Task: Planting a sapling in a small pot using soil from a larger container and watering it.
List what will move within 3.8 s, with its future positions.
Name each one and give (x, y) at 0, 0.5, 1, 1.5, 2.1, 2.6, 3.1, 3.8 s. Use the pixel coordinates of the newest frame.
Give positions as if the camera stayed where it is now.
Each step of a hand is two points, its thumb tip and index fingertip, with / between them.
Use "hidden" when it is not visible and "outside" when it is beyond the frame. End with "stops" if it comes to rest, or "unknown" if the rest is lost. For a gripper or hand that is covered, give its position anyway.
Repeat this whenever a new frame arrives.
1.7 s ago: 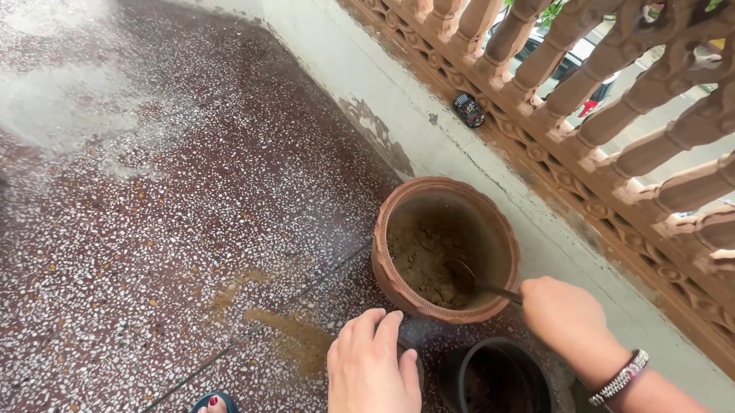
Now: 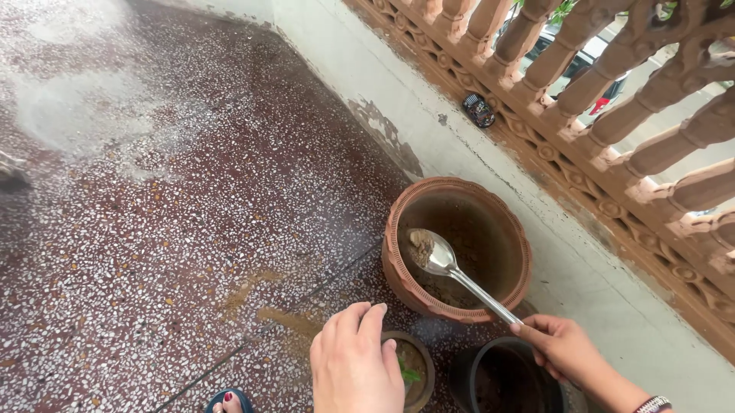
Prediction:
long steel serving spoon: (469, 283) (484, 320) (488, 382) (476, 369) (466, 363) (522, 286) (485, 258) (485, 258)
right hand: (515, 326)/(517, 332) (543, 367)/(548, 375) outside (536, 398)/(539, 396) (538, 390)/(531, 375) (582, 341)/(588, 331) (419, 359)/(408, 355) (419, 383)/(419, 365)

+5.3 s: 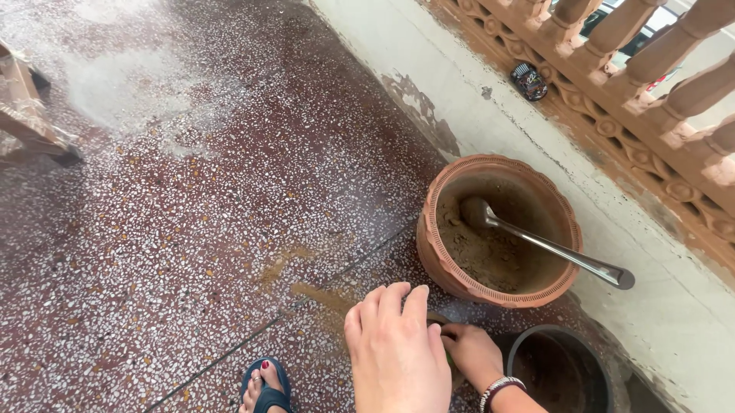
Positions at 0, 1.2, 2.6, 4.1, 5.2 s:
left hand: (430, 332)/(416, 281) (431, 332)/(416, 282) (451, 349)/(437, 320) (445, 362)/(425, 333) (518, 371)/(489, 303)
right hand: (440, 337)/(440, 334) (445, 342)/(448, 339) (613, 398)/(595, 370) (616, 385)/(611, 370) (629, 401)/(614, 375)

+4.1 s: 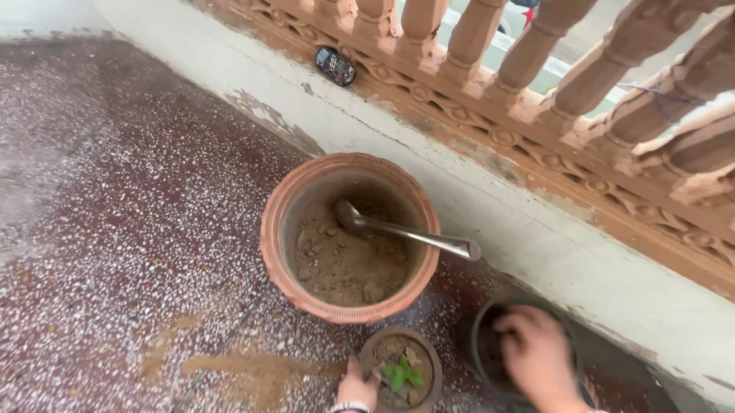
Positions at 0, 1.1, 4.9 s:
left hand: (374, 371)/(351, 348) (345, 411)/(306, 345) unknown
right hand: (509, 341)/(502, 328) (477, 383)/(467, 356) (434, 346)/(424, 328)

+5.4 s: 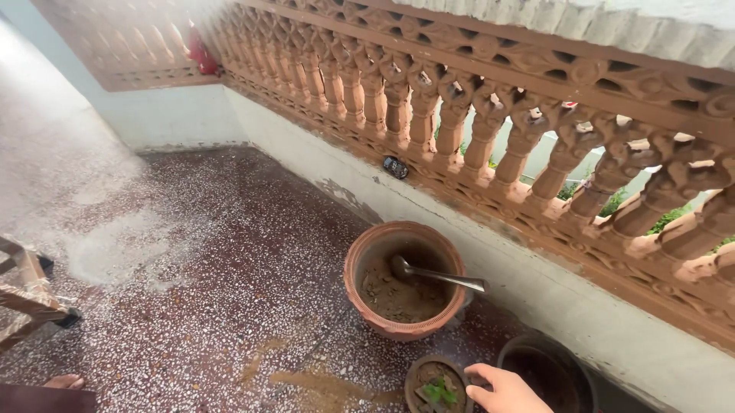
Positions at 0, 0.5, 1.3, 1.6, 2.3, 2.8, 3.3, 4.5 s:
brass water pot: hidden hidden outside outside outside outside (476, 399) outside
right hand: (470, 391)/(467, 374) outside/(423, 377) outside outside outside outside outside/(484, 403) outside

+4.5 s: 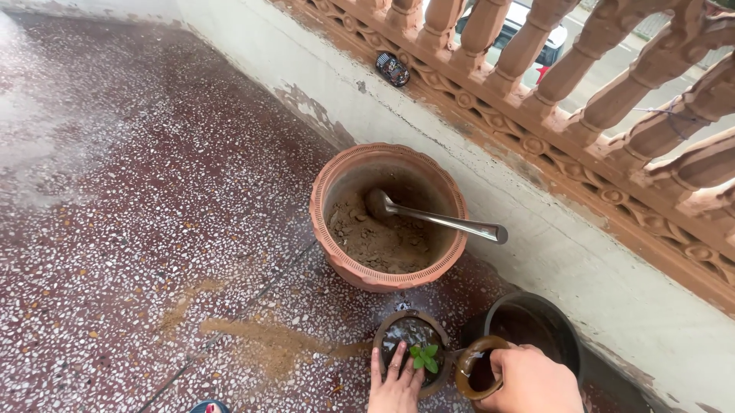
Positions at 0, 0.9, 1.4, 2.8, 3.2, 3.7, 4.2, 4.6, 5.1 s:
brass water pot: (488, 373) (483, 375) (517, 373) (551, 318) (518, 324) (433, 342) (341, 284) (328, 289) (347, 307)
left hand: (418, 387)/(418, 363) (434, 408)/(419, 359) (436, 410)/(418, 362) (405, 382)/(402, 368) (413, 356)/(400, 307) (412, 337)/(387, 349) (320, 295)/(317, 315) (305, 296)/(300, 334) (322, 308)/(321, 345)
right hand: (480, 404)/(495, 376) (476, 405)/(489, 379) (528, 410)/(548, 404) (573, 358)/(587, 340) (537, 361)/(550, 343) (453, 383)/(467, 357) (400, 389)/(405, 353) (366, 356)/(396, 326) (389, 406)/(404, 357)

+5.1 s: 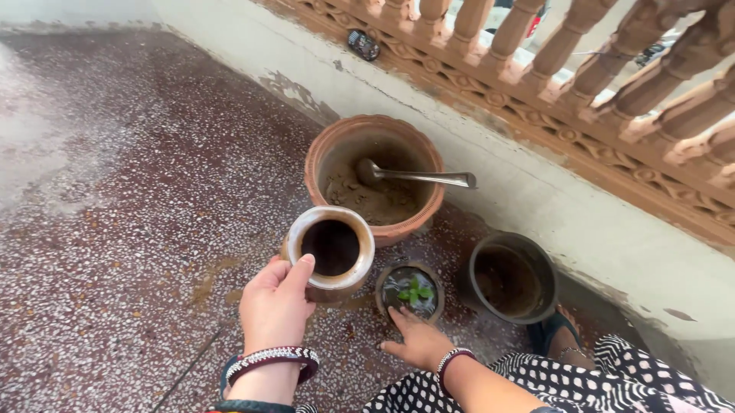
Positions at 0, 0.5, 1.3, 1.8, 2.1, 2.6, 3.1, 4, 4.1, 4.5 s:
brass water pot: (328, 252) (343, 240) (348, 236) (345, 237) (343, 239) (347, 236) (346, 234) (339, 239) (339, 237) (354, 231)
left hand: (307, 255)/(310, 284) (325, 245)/(327, 272) (329, 240)/(335, 264) (326, 239)/(330, 267) (325, 243)/(330, 270) (327, 242)/(332, 268) (326, 236)/(332, 266) (321, 247)/(327, 274) (321, 245)/(328, 271) (335, 239)/(340, 267)
right hand: (386, 344)/(396, 305) (416, 343)/(420, 309) (394, 327)/(412, 309) (401, 336)/(417, 311) (386, 326)/(393, 314) (384, 300)/(401, 265) (385, 343)/(419, 313) (362, 300)/(387, 294) (367, 301)/(392, 298) (371, 331)/(398, 305)

